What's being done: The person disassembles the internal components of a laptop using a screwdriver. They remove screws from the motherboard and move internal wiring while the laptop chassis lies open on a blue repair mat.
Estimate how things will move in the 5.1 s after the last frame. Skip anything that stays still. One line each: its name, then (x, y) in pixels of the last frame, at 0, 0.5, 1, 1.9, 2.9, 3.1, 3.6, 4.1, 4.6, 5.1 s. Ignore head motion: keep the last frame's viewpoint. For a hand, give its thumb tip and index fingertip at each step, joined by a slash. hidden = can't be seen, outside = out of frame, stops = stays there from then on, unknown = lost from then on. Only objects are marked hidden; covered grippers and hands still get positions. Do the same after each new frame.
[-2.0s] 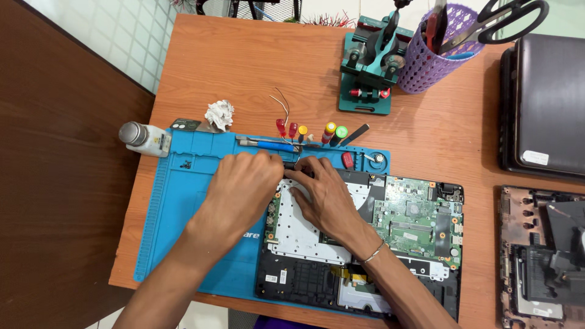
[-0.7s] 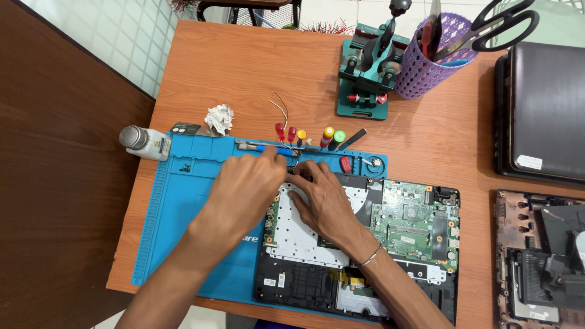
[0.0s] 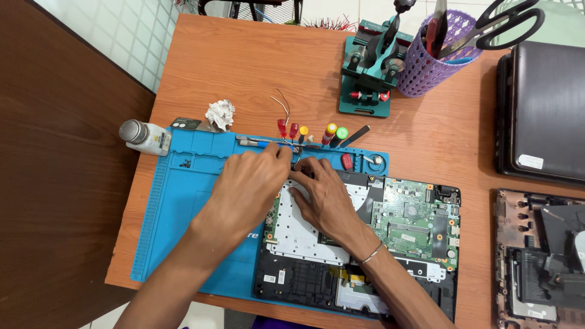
lime green precision screwdriver: hidden hidden hidden hidden (184, 191) (163, 199) (153, 198) (155, 206) (224, 196) (243, 196)
left hand: (266, 176)/(273, 164) (267, 184)/(275, 171) (268, 174)/(274, 165) (264, 178)/(267, 169) (177, 200)/(172, 195) (155, 209)/(149, 204) (148, 206)/(145, 202) (148, 214)/(145, 212) (216, 203)/(213, 204) (236, 205)/(230, 203)
right hand: (293, 193)/(288, 174) (293, 194)/(289, 175) (293, 192)/(288, 175) (292, 192)/(285, 173) (265, 193)/(257, 175) (235, 198)/(219, 178) (208, 196)/(184, 170) (222, 204)/(204, 183) (332, 202)/(333, 194) (350, 201)/(349, 171)

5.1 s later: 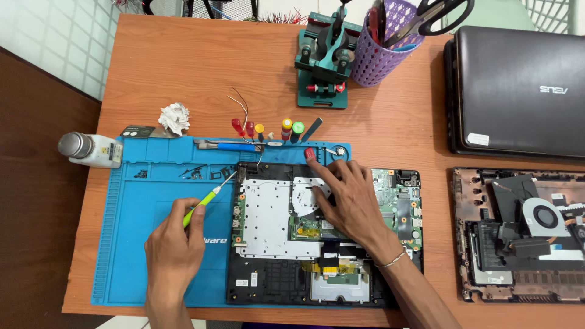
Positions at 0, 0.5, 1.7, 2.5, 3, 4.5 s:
lime green precision screwdriver: (207, 198) (208, 201) (213, 192) (209, 179) (209, 175) hidden
left hand: (200, 208)/(195, 207) (202, 210)/(197, 209) (209, 200)/(207, 199) (197, 187)/(198, 179) (200, 181)/(201, 174) (243, 165)/(245, 162)
right hand: (316, 192)/(313, 162) (317, 193)/(316, 160) (337, 179)/(336, 158) (269, 192)/(261, 167) (259, 187)/(249, 167) (257, 189)/(254, 171)

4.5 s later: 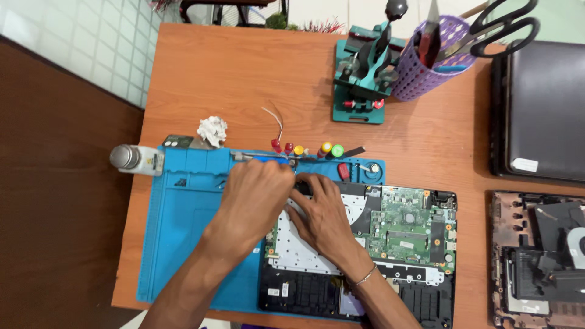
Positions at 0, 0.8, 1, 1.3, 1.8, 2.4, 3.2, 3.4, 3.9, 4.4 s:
left hand: (277, 187)/(279, 184) (271, 193)/(282, 172) (273, 189)/(278, 176) (272, 194)/(285, 174) (276, 191)/(291, 171) (259, 188)/(271, 176) (267, 182)/(261, 180) (269, 182)/(274, 173) (276, 190)/(283, 170) (270, 193)/(277, 177)

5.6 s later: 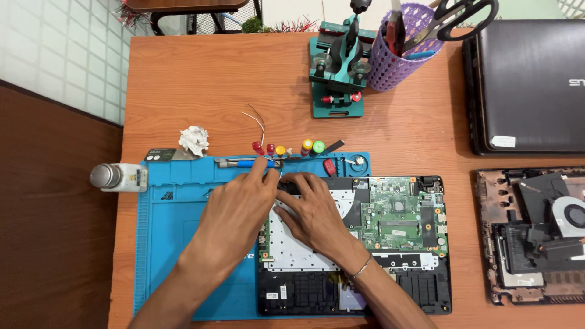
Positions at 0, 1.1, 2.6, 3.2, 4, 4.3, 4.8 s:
left hand: (253, 203)/(263, 185) (249, 199)/(257, 183) (250, 200)/(253, 185) (253, 205)/(255, 189) (253, 194)/(256, 192) (262, 187)/(251, 189) (250, 193)/(228, 200)

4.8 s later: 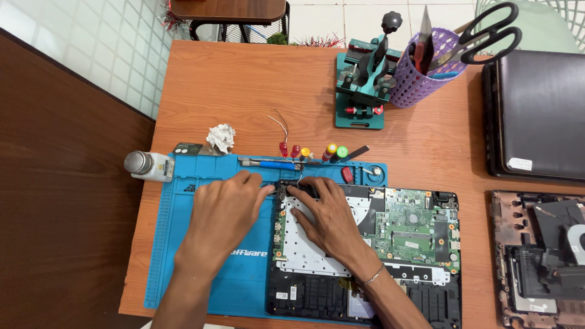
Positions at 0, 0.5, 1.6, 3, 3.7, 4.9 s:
lime green precision screwdriver: hidden (177, 219) (172, 222) (266, 189) (277, 185) hidden
left hand: (272, 189)/(250, 193) (173, 224)/(168, 222) (169, 228)/(167, 229) (260, 189)/(254, 191) (271, 188)/(267, 185) (280, 178)/(280, 177)
right hand: (293, 212)/(290, 188) (249, 219)/(240, 195) (229, 223)/(223, 193) (296, 209)/(298, 182) stops

